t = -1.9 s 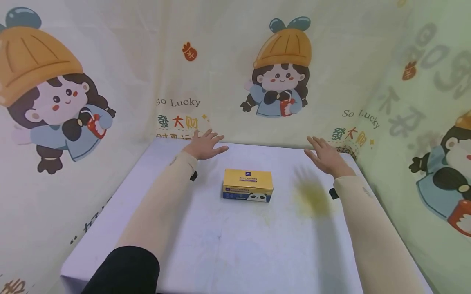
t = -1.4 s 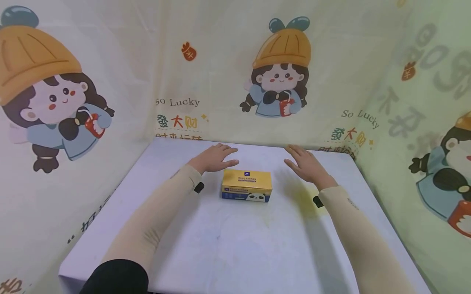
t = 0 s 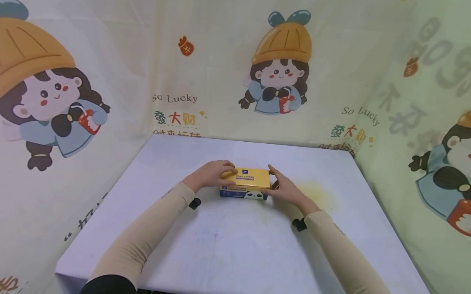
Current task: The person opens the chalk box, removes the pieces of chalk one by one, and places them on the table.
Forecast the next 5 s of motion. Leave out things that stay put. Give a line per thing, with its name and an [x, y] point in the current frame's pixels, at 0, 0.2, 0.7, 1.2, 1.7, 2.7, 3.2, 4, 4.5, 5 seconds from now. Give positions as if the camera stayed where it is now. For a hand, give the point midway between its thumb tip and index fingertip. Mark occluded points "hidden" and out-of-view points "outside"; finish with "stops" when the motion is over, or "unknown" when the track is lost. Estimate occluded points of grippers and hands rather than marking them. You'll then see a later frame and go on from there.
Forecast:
left hand: [236, 180] [236, 181] [235, 181] [234, 175] [230, 159] [232, 166] [234, 171] [224, 161] [213, 163] [212, 168]
right hand: [264, 179] [263, 180] [263, 180] [264, 180] [264, 180] [266, 180] [266, 172] [268, 165] [275, 171] [275, 178]

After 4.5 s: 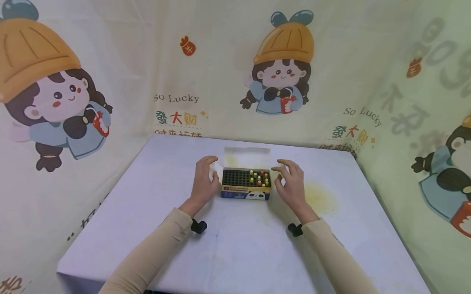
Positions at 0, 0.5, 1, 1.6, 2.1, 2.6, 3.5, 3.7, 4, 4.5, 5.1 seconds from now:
left hand: [214, 165] [213, 169] [232, 174] [240, 175] stops
right hand: [277, 172] [277, 180] [270, 182] [267, 186] [266, 188] [266, 186] [266, 181] [266, 182] [265, 183] [266, 180] [270, 172]

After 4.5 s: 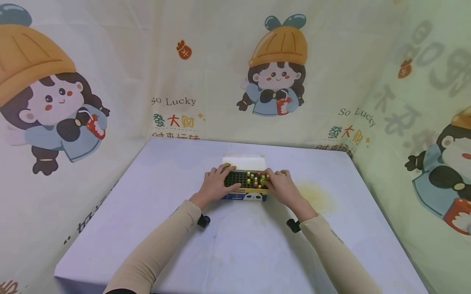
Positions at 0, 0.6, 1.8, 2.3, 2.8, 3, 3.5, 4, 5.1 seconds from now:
green chalk stick: [263, 179] [266, 176] [285, 179] [289, 181] [288, 187] [288, 187] [288, 188] [288, 188] [288, 193]
right hand: [262, 181] [267, 172] [286, 175] [290, 179] [290, 184] [289, 187] [289, 188] [289, 188] [311, 159]

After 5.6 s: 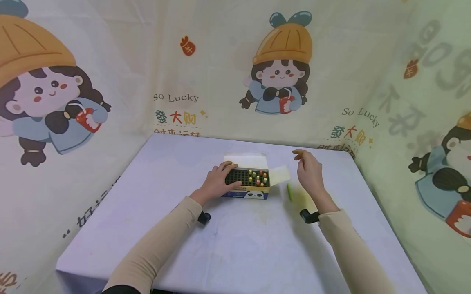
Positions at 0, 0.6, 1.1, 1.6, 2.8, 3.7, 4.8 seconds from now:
right hand: [300, 155] [271, 172] [265, 182] [264, 182] [263, 180] [264, 180] [266, 172]

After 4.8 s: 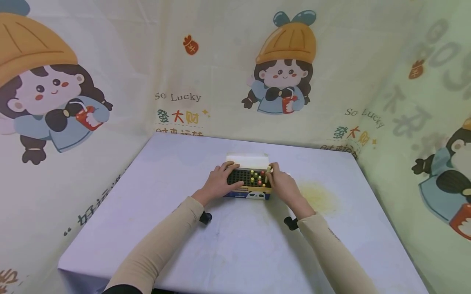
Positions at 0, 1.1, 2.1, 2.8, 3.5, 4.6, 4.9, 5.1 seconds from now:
pale yellow chalk stick: [270, 173] [284, 170] [296, 177] [295, 185] [294, 189] [295, 194] stops
right hand: [268, 172] [284, 165] [296, 175] [294, 186] [293, 190] [302, 177] [313, 162] [313, 155]

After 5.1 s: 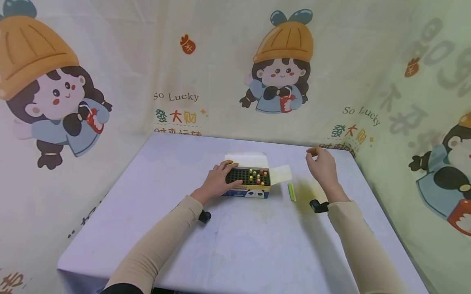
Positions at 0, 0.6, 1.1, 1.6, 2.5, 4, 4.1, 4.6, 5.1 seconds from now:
right hand: [310, 153] [275, 164] [261, 180] [256, 184] stops

